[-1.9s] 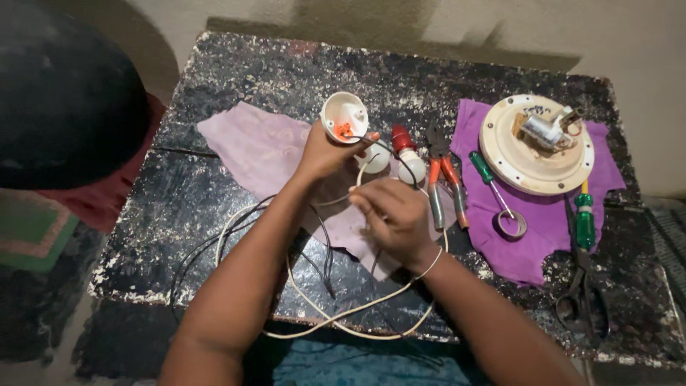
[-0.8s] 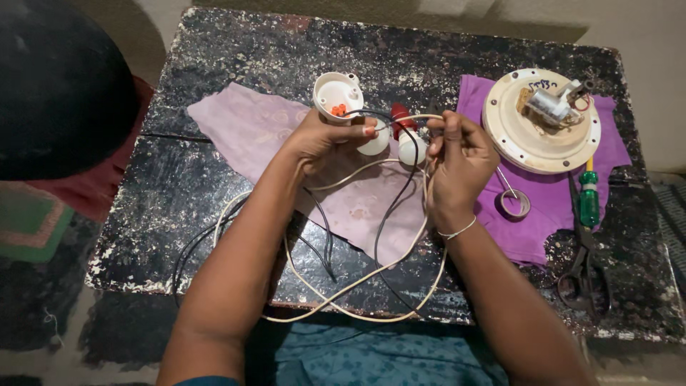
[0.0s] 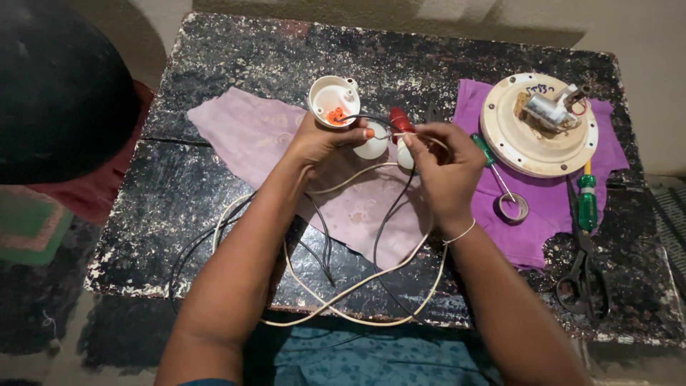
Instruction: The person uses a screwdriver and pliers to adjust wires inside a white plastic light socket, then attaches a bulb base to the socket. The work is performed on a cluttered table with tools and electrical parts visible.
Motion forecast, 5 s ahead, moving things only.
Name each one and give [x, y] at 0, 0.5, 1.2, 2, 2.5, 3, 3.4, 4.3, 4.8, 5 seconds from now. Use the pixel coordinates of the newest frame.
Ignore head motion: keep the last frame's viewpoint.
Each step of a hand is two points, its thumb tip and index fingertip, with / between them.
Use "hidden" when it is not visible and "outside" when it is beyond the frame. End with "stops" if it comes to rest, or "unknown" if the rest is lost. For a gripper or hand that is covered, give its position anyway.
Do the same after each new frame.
white plastic light socket: [334, 102] [337, 106] [345, 110] [351, 113] [357, 122] [366, 131] [362, 132] [352, 121] [352, 124] [355, 128]
black wire: [384, 223] [384, 227] [384, 232] [382, 234] [384, 230] [383, 235] [382, 235] [385, 239] stops
left hand: [365, 135]/[357, 113] [371, 138]/[362, 115] [376, 144]/[371, 117] [381, 138]/[370, 117] [383, 138]/[368, 108] [390, 153]/[379, 130] [393, 157]/[380, 123] [378, 146]/[376, 132] [373, 158]/[378, 136] [374, 163]/[382, 140]
right hand: [410, 137]/[419, 132] [390, 153]/[394, 142] [394, 152]/[402, 142] [395, 150]/[405, 146] [410, 159]/[402, 143] [403, 157]/[399, 143] [422, 147]/[418, 134] [407, 152]/[402, 143] [421, 146]/[422, 139] [412, 154]/[412, 145]

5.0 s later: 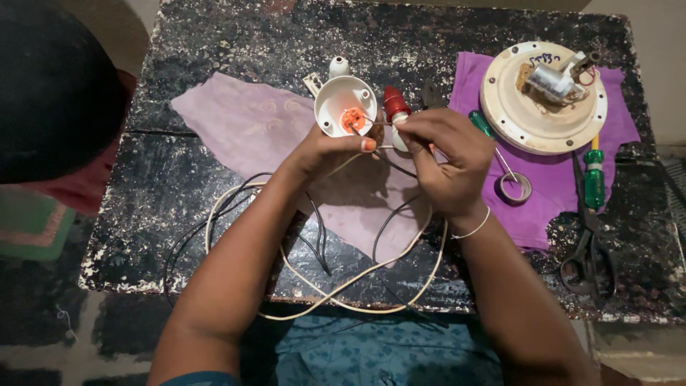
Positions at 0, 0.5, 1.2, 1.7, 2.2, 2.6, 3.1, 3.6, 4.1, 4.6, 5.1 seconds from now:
white plastic light socket: [345, 107] [348, 110] [345, 110] [352, 110] [354, 113] [357, 116] [358, 115] [362, 119] [366, 124] [370, 128] [371, 128]
cream-white wire: [379, 266] [378, 264] [380, 264] [381, 264] [381, 266] [380, 264] [381, 263] [381, 268] [378, 271] [374, 277] [374, 279]
left hand: [366, 144]/[375, 119] [369, 146]/[379, 123] [370, 146]/[376, 124] [377, 147]/[376, 121] [380, 148]/[377, 121] [383, 151]/[381, 120] [382, 151]/[381, 117] [388, 155]/[383, 107] [392, 156]/[381, 111] stops
right hand: [405, 133]/[405, 124] [403, 144]/[397, 132] [409, 142]/[404, 125] [411, 151]/[403, 126] [416, 150]/[408, 124] [412, 145]/[406, 125] [408, 142]/[402, 126] [398, 151]/[399, 132] [397, 146]/[396, 130] [398, 150]/[391, 133] [402, 143]/[398, 132]

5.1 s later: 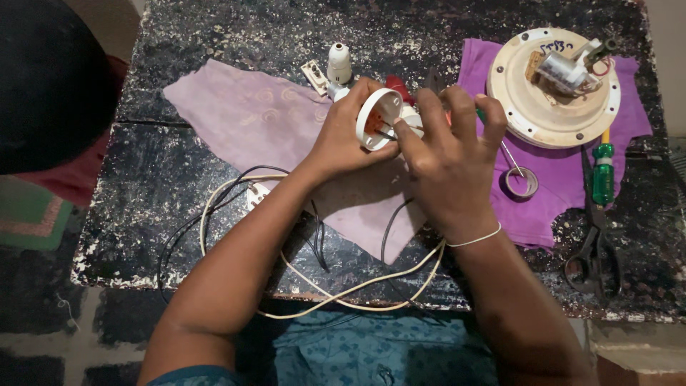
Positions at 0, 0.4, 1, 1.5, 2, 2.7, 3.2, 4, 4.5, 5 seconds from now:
right hand: [410, 136]/[407, 124] [415, 130]/[414, 116] [405, 137]/[391, 117] [395, 135]/[398, 125] [399, 139]/[403, 129] [404, 138]/[404, 130] [404, 137]/[403, 130] [414, 137]/[398, 111] [408, 134]/[409, 122] [400, 137]/[399, 121]

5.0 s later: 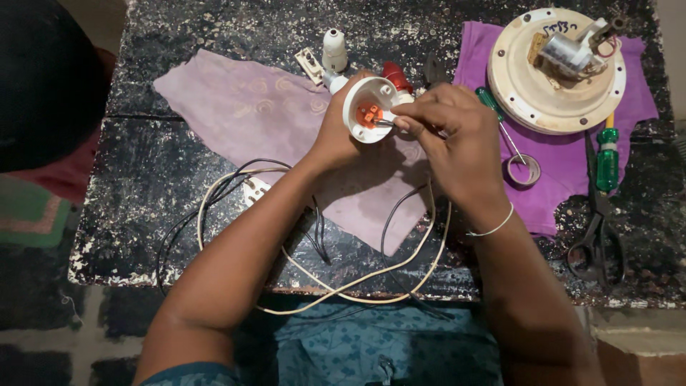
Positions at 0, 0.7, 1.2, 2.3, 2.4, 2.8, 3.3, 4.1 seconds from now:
white plastic light socket: [370, 109] [376, 114] [379, 117] [381, 125] [378, 121] [374, 116] [377, 117] [384, 121]
left hand: [399, 126]/[389, 92] [400, 132]/[398, 98] [403, 131]/[397, 99] [403, 135]/[391, 108] [400, 136]/[390, 106] [398, 140]/[392, 102] [397, 152]/[404, 111] [395, 154]/[407, 116]
right hand: [399, 123]/[397, 107] [393, 130]/[401, 122] [393, 129]/[401, 117] [396, 137]/[401, 126] [396, 134]/[401, 123] [400, 131]/[400, 117] [414, 141]/[399, 129] [413, 143]/[399, 131]

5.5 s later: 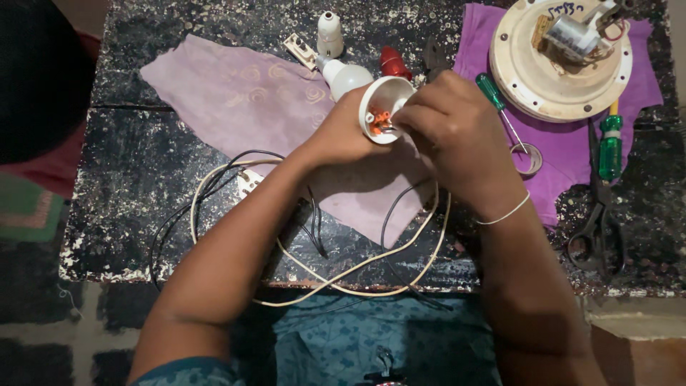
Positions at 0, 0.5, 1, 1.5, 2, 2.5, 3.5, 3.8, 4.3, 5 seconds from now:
white plastic light socket: [385, 109] [385, 110] [382, 108] [376, 104] [369, 95] [364, 101] [362, 102] [342, 79] [351, 96] [354, 96]
cream-white wire: [374, 258] [374, 257] [378, 253] [372, 253] [370, 252] [370, 249] [368, 250] [372, 239] [371, 236] [371, 244]
black wire: [388, 213] [388, 210] [391, 210] [386, 210] [383, 212] [382, 214] [380, 215] [378, 205] [375, 207] [374, 213]
left hand: [395, 143]/[406, 101] [400, 129]/[396, 93] [396, 123]/[392, 88] [393, 119]/[390, 83] [392, 108]/[377, 72] [387, 97]/[366, 75] [393, 95]/[363, 70] [374, 90]/[345, 56] [379, 83]/[347, 67] [382, 90]/[358, 74]
right hand: [404, 131]/[399, 119] [409, 128]/[401, 116] [405, 123]/[400, 106] [396, 119]/[388, 101] [387, 123]/[381, 111] [387, 111]/[390, 112] [373, 118]/[382, 115] [376, 170]/[393, 168] [382, 119]/[379, 96] [384, 120]/[379, 102]

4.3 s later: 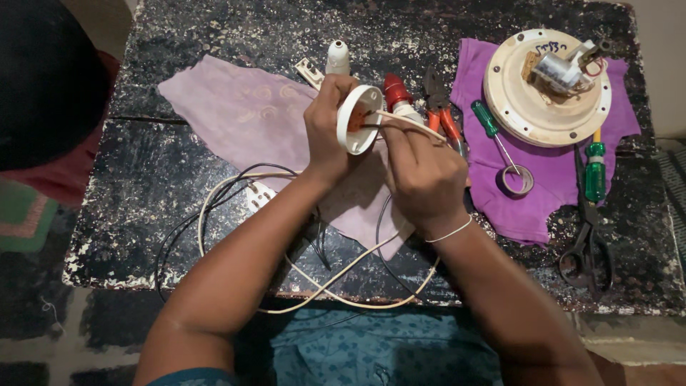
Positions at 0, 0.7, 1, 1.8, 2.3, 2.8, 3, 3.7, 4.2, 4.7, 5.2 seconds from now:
white plastic light socket: [358, 119] [361, 119] [365, 123] [363, 114] [367, 118] [373, 129] [377, 129] [348, 116] [361, 124] [390, 101] [461, 61]
cream-white wire: [374, 249] [374, 256] [375, 257] [379, 257] [378, 256] [376, 260] [374, 257] [381, 261] [381, 267] [382, 263] [384, 261]
black wire: [379, 220] [379, 226] [380, 229] [385, 230] [386, 219] [386, 218] [383, 217] [391, 230] [391, 237] stops
left hand: [384, 108]/[356, 94] [386, 115]/[366, 100] [382, 114]/[365, 99] [385, 112]/[365, 94] [387, 117]/[372, 100] [392, 128]/[381, 108] [395, 129]/[385, 107] [394, 127]/[368, 78] [399, 127]/[382, 61] [370, 132]/[375, 60] [415, 157]/[435, 144]
right hand: [387, 140]/[385, 120] [389, 141]/[385, 125] [382, 141]/[380, 130] [386, 142]/[388, 131] [405, 128]/[405, 110] [397, 134]/[396, 120] [399, 132]/[396, 120] [429, 102]/[417, 87] [402, 123]/[389, 112] [432, 97]/[421, 101] [483, 83]/[491, 80]

